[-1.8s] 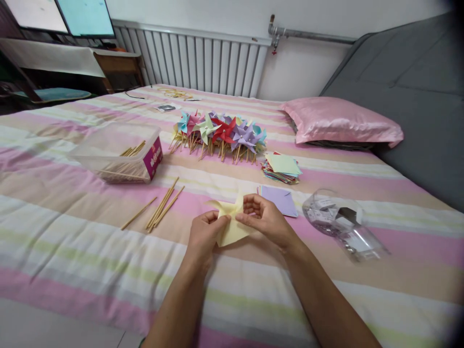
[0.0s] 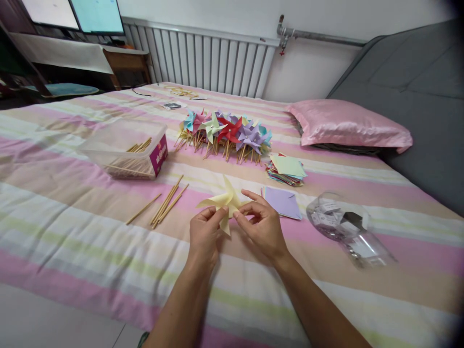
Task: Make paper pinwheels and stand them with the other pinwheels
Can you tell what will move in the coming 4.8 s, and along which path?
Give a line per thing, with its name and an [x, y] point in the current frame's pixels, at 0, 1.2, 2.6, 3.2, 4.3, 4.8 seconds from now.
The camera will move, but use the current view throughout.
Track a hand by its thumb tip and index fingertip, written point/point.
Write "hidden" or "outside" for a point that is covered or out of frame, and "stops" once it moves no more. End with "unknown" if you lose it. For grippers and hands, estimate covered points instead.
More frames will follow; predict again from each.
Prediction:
yellow paper pinwheel: [229, 201] [235, 202] [238, 212] stops
left hand: [231, 207]/[227, 213] [234, 208]/[234, 208] [239, 217]/[232, 226] [241, 216]/[236, 221] [239, 211]/[234, 212] [238, 212]/[233, 213]
right hand: [237, 214]/[236, 218] [237, 211]/[237, 218] [237, 215]/[243, 199] [238, 215]/[242, 202] [273, 211]/[276, 197] [394, 280]/[383, 263]

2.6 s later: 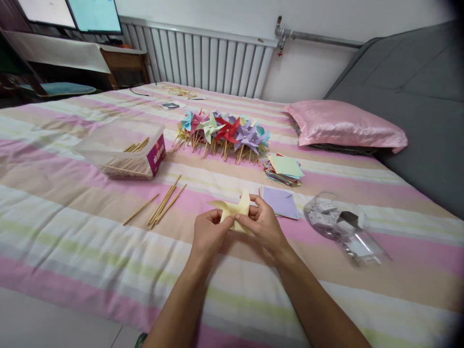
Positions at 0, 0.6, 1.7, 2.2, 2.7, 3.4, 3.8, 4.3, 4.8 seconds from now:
yellow paper pinwheel: [236, 212] [236, 212] [235, 209] [236, 209] [235, 205] [236, 211] [236, 211] [233, 210] [217, 205]
small metal pin: hidden hidden hidden hidden hidden hidden hidden [401, 290] [247, 198]
left hand: [236, 217]/[230, 226] [238, 216]/[233, 221] [237, 212]/[231, 212] [236, 212]/[231, 213] [239, 210]/[232, 209] [234, 215]/[231, 216] [233, 217]/[230, 219] [229, 216]/[227, 217] [212, 213]/[213, 216]
right hand: [234, 215]/[241, 199] [235, 215]/[239, 202] [270, 211]/[273, 197] [389, 278]/[378, 262] [381, 263]/[370, 252] [371, 262]/[368, 262] [368, 264]/[367, 266] [397, 291]/[397, 283] [250, 202]/[244, 194]

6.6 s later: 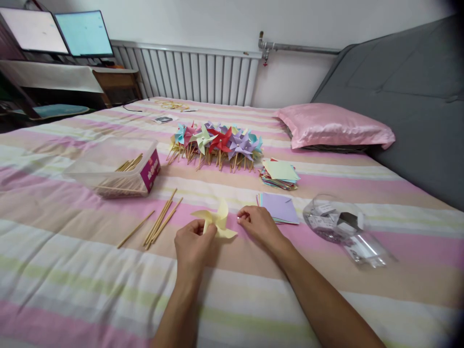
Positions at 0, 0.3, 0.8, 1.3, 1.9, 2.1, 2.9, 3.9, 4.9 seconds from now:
yellow paper pinwheel: [218, 221] [217, 219] [215, 215] [217, 212] [217, 213] [219, 213] [219, 214] [223, 215] [225, 215]
small metal pin: [239, 218] [235, 220] [225, 226] [219, 226] [219, 226] [221, 226] hidden hidden hidden
left hand: [211, 228]/[213, 231] [216, 223]/[216, 228] [216, 218]/[214, 224] [220, 221]/[219, 223] [221, 221]/[220, 221] [222, 221]/[221, 220] [222, 221]/[221, 224] [222, 221]/[221, 221] [220, 223]/[222, 229]
right hand: [242, 220]/[238, 220] [242, 218]/[237, 223] [226, 223]/[224, 226] [221, 225]/[219, 223] [223, 223]/[222, 223] [223, 223]/[224, 225] [220, 222]/[223, 208] [222, 221]/[217, 215] [222, 221]/[220, 220]

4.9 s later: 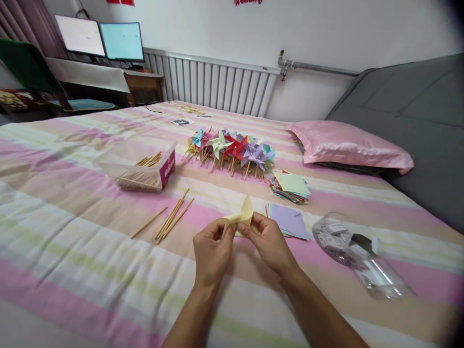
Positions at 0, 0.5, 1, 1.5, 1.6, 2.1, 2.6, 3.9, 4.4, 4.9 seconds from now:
yellow paper pinwheel: [240, 217] [239, 216] [240, 216] [241, 216] [241, 216] [242, 216] [240, 216] [243, 225] [250, 221] [247, 224]
left hand: [235, 225]/[236, 231] [235, 226]/[237, 225] [234, 227]/[236, 227] [233, 228]/[236, 227] [233, 228]/[235, 226] [234, 229]/[236, 227] [237, 226]/[236, 221] [245, 229]/[241, 231] [241, 227]/[238, 224] [176, 223]/[177, 218]
right hand: [238, 223]/[235, 222] [238, 223]/[238, 225] [238, 224]/[233, 221] [239, 224]/[233, 224] [239, 224]/[232, 224] [240, 225]/[232, 224] [239, 223]/[233, 222] [245, 235]/[239, 224] [245, 223]/[242, 222] [245, 224]/[243, 222]

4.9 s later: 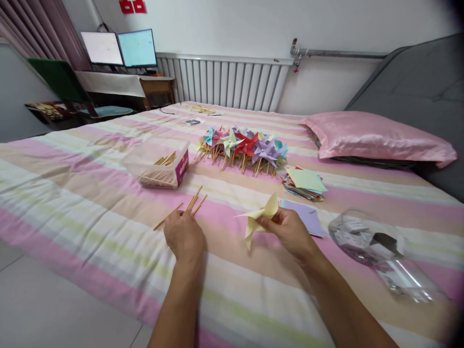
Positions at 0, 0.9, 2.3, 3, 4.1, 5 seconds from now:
yellow paper pinwheel: [259, 217] [258, 219] [289, 229] [284, 231] [273, 230] [272, 231]
thin wooden stick: [198, 207] [197, 210] [256, 208] [264, 219] stops
left hand: [191, 217]/[192, 212] [183, 215]/[183, 211] [250, 218]/[252, 220] [247, 226]/[252, 237] [245, 225]/[246, 236] [244, 225]/[243, 240]
right hand: [257, 217]/[255, 216] [253, 220]/[252, 220] [291, 220]/[285, 221] [284, 227]/[281, 224] [281, 224]/[279, 224] [280, 224]/[278, 224]

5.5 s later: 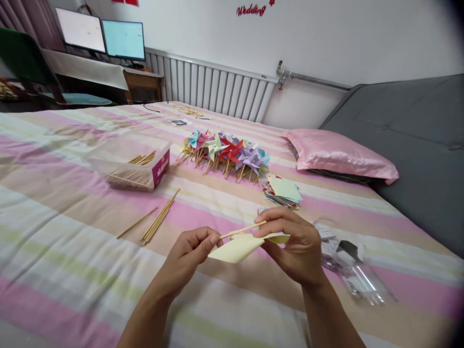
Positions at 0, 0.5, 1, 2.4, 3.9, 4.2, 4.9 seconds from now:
yellow paper pinwheel: [248, 245] [248, 241] [254, 240] [253, 238] [255, 233] [257, 220] [249, 207]
thin wooden stick: [240, 230] [245, 229] [238, 226] [237, 227] [228, 233] [234, 232] [237, 231]
small metal pin: hidden hidden [260, 223] hidden hidden hidden [248, 207]
left hand: [219, 235]/[221, 251] [222, 241]/[220, 251] [219, 234]/[221, 242] [217, 238]/[220, 235] [221, 238]/[223, 238] [227, 240]/[230, 241] [240, 239]/[237, 241]
right hand: [256, 237]/[255, 236] [257, 237]/[257, 237] [259, 235]/[261, 232] [258, 235]/[260, 232] [260, 228]/[267, 226] [255, 221]/[263, 209] [250, 213]/[250, 208]

